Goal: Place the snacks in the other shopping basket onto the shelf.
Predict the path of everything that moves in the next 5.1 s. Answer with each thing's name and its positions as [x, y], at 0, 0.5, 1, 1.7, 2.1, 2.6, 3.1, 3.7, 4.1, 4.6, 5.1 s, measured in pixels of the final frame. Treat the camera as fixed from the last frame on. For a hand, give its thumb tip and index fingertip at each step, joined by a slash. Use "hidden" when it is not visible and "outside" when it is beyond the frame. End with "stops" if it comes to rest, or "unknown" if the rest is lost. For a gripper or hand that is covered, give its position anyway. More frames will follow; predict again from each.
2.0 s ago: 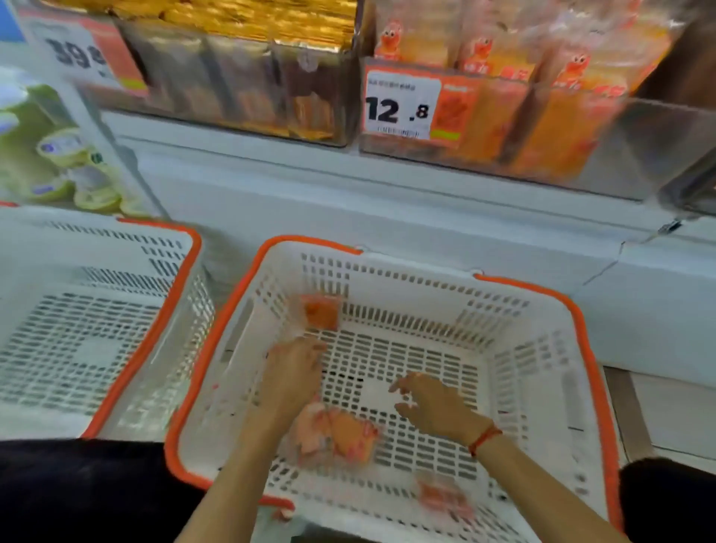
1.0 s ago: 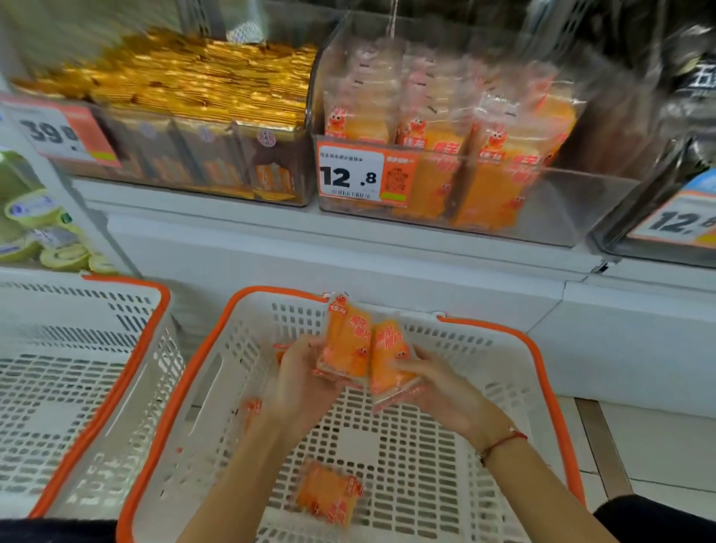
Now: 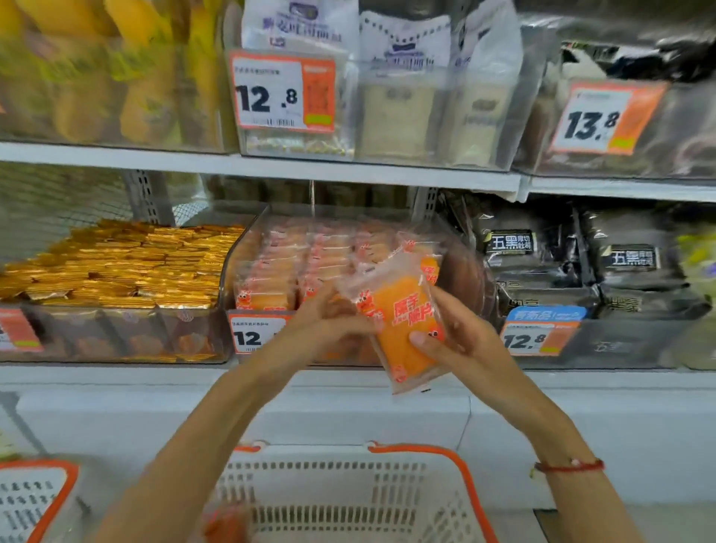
orange snack packet: outside outside outside outside outside outside outside [227, 530] [262, 486] [261, 468] [268, 465]
orange snack packet: outside outside outside outside outside outside outside [306, 513] [320, 429] [310, 427] [348, 413]
orange snack packet: [405, 322] [442, 238] [429, 269] [428, 288] stops
left hand: [391, 334]/[378, 295] [436, 252]/[417, 217] [422, 274]/[416, 234] [423, 275]/[417, 252] [284, 317]/[288, 305] outside/[82, 542] outside [220, 523]/[255, 526] [253, 470]/[287, 492] [280, 471]/[307, 441] [254, 392]/[276, 429]
right hand: [412, 335]/[409, 281] [490, 249]/[502, 223] [440, 297]/[469, 261] [445, 294]/[470, 260] [410, 341]/[405, 328] outside outside [328, 494]/[307, 512] [347, 397]/[311, 405] [299, 471]/[309, 382] [343, 457]/[343, 370]

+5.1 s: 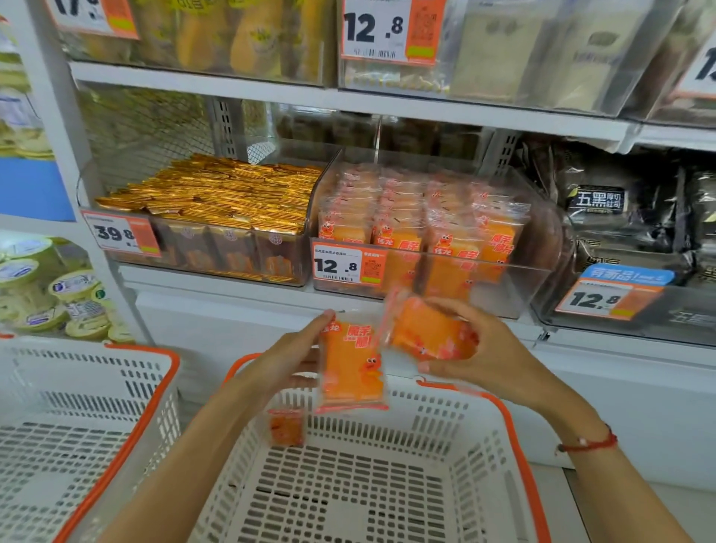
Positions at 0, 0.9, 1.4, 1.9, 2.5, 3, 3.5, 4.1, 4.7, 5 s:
orange snack packet: [286, 427] [286, 427] [286, 427] [286, 427] [286, 427] [286, 427] [277, 422] [307, 402] [458, 258] [566, 204]
orange snack packet: [351, 364] [406, 269] hidden hidden hidden hidden hidden hidden hidden hidden
orange snack packet: [427, 329] [436, 285] [522, 204] [508, 237] [494, 252] [503, 266] stops
left hand: [333, 311]/[346, 346] [414, 238]/[429, 236] [529, 220]/[523, 185] [520, 248]/[484, 230] [448, 252]/[461, 227] [321, 264]/[321, 251] [238, 456]/[213, 403] [261, 406]/[220, 388] [454, 251]/[447, 243] [547, 212]/[556, 192]
right hand: [414, 368]/[417, 299] [440, 291]/[436, 246] [524, 232]/[558, 154] [514, 249]/[519, 181] [513, 242]/[498, 198] [475, 285]/[463, 266] [304, 457]/[285, 411] [326, 409]/[339, 409] [460, 289]/[469, 234] [552, 215]/[582, 166]

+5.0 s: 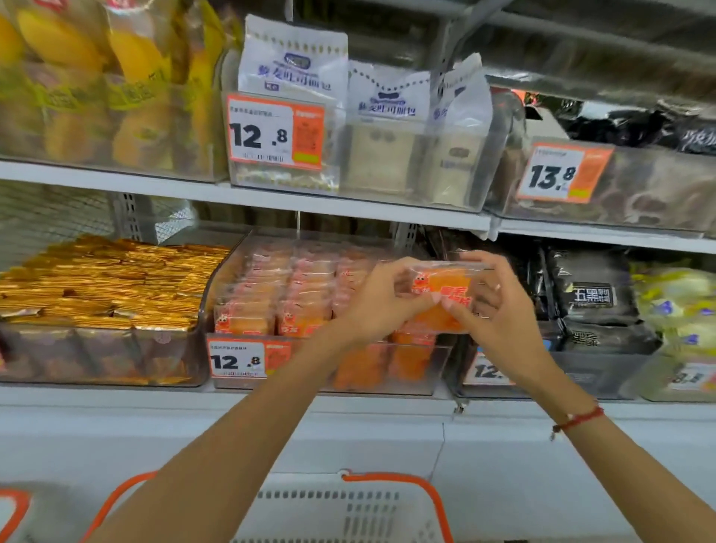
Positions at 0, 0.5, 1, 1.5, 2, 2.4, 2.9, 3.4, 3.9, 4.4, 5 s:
orange snack packet: [443, 297] [412, 339] [409, 356] stops
left hand: [436, 296]/[440, 278] [415, 337]/[397, 322] [355, 334]/[349, 325] [306, 286]/[299, 271] [315, 332]/[317, 283] [315, 333]/[325, 297] [283, 319]/[290, 299] [314, 266]/[307, 233] [315, 281]/[306, 269] [285, 312]/[289, 293] [48, 284]/[56, 262]
right hand: [439, 301]/[456, 257] [408, 340]/[416, 289] [396, 349]/[391, 331] [376, 289]/[385, 279] [348, 322]/[342, 274] [378, 347]/[370, 303] [399, 332]/[381, 295] [347, 267]/[354, 239] [348, 289]/[353, 287] [365, 322]/[372, 308] [84, 306]/[100, 276]

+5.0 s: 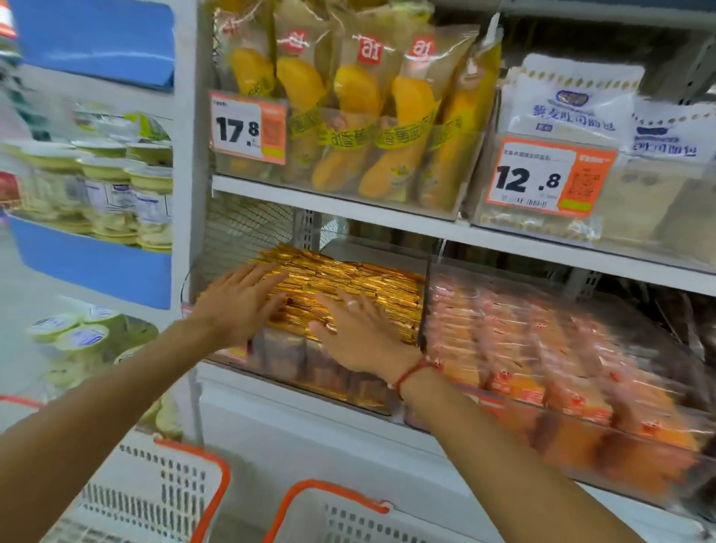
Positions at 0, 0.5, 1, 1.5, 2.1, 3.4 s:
left hand: [286, 294]/[283, 272] [278, 313]/[282, 300] [314, 284]/[314, 273] [292, 316]/[310, 306] [286, 309]/[294, 307] [331, 325]/[337, 316]
right hand: [315, 320]/[320, 292] [318, 321]/[318, 307] [329, 290]/[348, 279] [354, 347]/[348, 326] [365, 332]/[354, 330] [387, 340]/[377, 336]

